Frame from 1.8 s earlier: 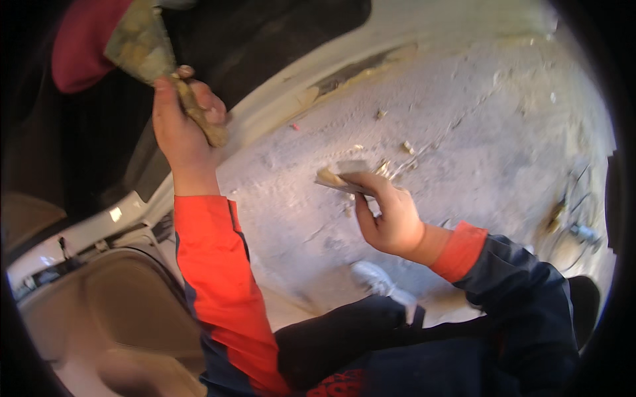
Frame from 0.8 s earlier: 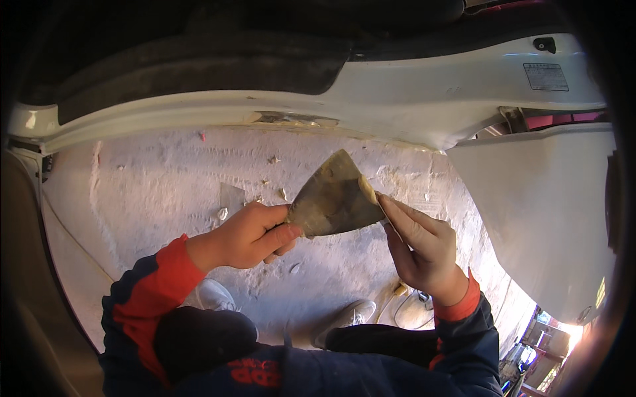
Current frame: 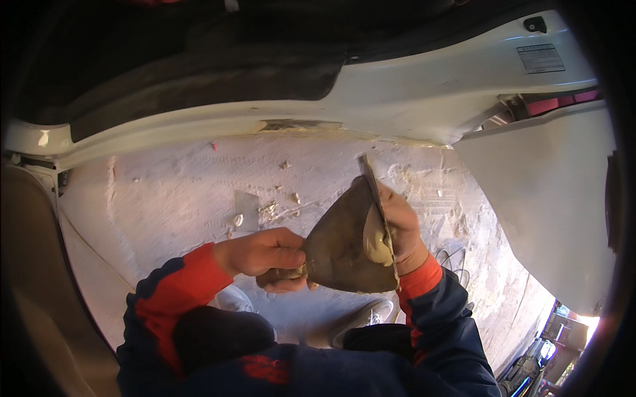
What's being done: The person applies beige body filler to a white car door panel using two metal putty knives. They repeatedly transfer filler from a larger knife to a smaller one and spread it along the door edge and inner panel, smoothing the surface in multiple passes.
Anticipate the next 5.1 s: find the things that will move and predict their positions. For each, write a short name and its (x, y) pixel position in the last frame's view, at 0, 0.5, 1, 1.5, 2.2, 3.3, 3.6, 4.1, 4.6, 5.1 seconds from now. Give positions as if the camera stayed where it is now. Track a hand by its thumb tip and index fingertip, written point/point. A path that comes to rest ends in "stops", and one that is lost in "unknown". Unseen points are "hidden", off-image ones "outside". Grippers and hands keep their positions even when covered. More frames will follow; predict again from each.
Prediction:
wide putty knife with wooden handle: (338, 250) (313, 202) (301, 192) (291, 222) (275, 207) (194, 5) outside (192, 11) (194, 9) hidden
flat rectangular metal filler spreader: (381, 216) (402, 163) (376, 174) (321, 234) (384, 191) (361, 234) (349, 235) (346, 230) (349, 196) (415, 154)
left hand: (302, 254)/(309, 284) (286, 222)/(296, 239) (274, 212)/(289, 228) (276, 245)/(287, 218) (263, 233)/(275, 229) (165, 23)/(191, 46) (156, 32)/(185, 53) (174, 23)/(196, 35) (182, 11)/(192, 29) (180, 21)/(194, 26)
right hand: (384, 200)/(356, 191) (409, 187)/(422, 150) (374, 206)/(374, 173) (334, 225)/(317, 212) (404, 197)/(394, 170) (365, 226)/(357, 227) (357, 226)/(354, 230) (356, 217)/(351, 224) (361, 203)/(356, 202) (406, 161)/(413, 156)

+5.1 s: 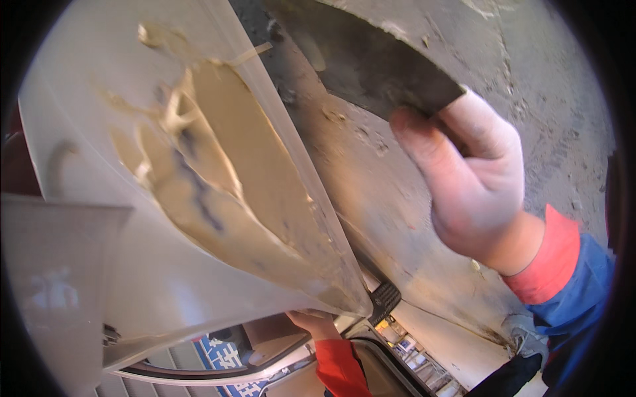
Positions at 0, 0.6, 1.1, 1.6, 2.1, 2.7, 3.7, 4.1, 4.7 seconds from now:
wide putty knife with wooden handle: hidden hidden hidden hidden hidden hidden (424, 380) (419, 396) outside
flat rectangular metal filler spreader: (368, 62) (252, 179) (308, 224) (338, 258) (352, 280) (388, 297) outside outside hidden
right hand: (399, 137)/(377, 69) (330, 180)/(267, 170) (337, 250)/(315, 248) (363, 277)/(338, 276) (372, 295)/(351, 293) (417, 301)/(398, 299) outside outside outside/(447, 388)

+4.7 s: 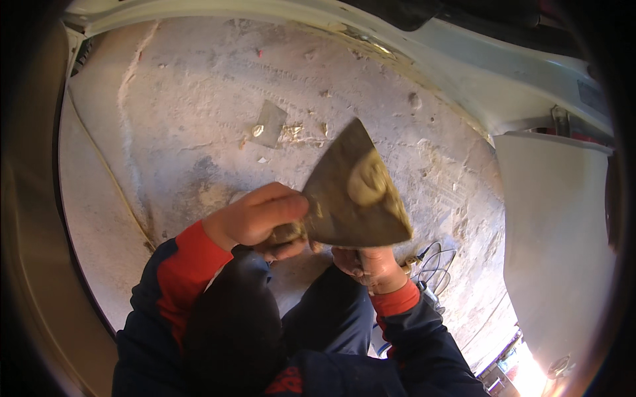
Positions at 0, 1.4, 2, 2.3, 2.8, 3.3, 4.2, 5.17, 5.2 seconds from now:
wide putty knife with wooden handle: (345, 198) (330, 213) (342, 204) (329, 190) (326, 218) outside hidden outside outside
flat rectangular metal filler spreader: hidden (371, 217) (409, 211) (374, 220) (388, 240) (420, 170) (438, 123) (430, 129) (433, 130)
left hand: (307, 202)/(314, 241) (296, 216)/(328, 209) (303, 226)/(312, 235) (302, 229)/(314, 222) (283, 215)/(314, 211) outside outside outside outside
right hand: (363, 211)/(339, 205) (390, 204)/(370, 189) (412, 222)/(419, 197) (387, 226)/(382, 205) (410, 229)/(391, 202) (424, 187)/(422, 178) (433, 127)/(436, 121) (424, 137)/(425, 134) (428, 136)/(430, 132)

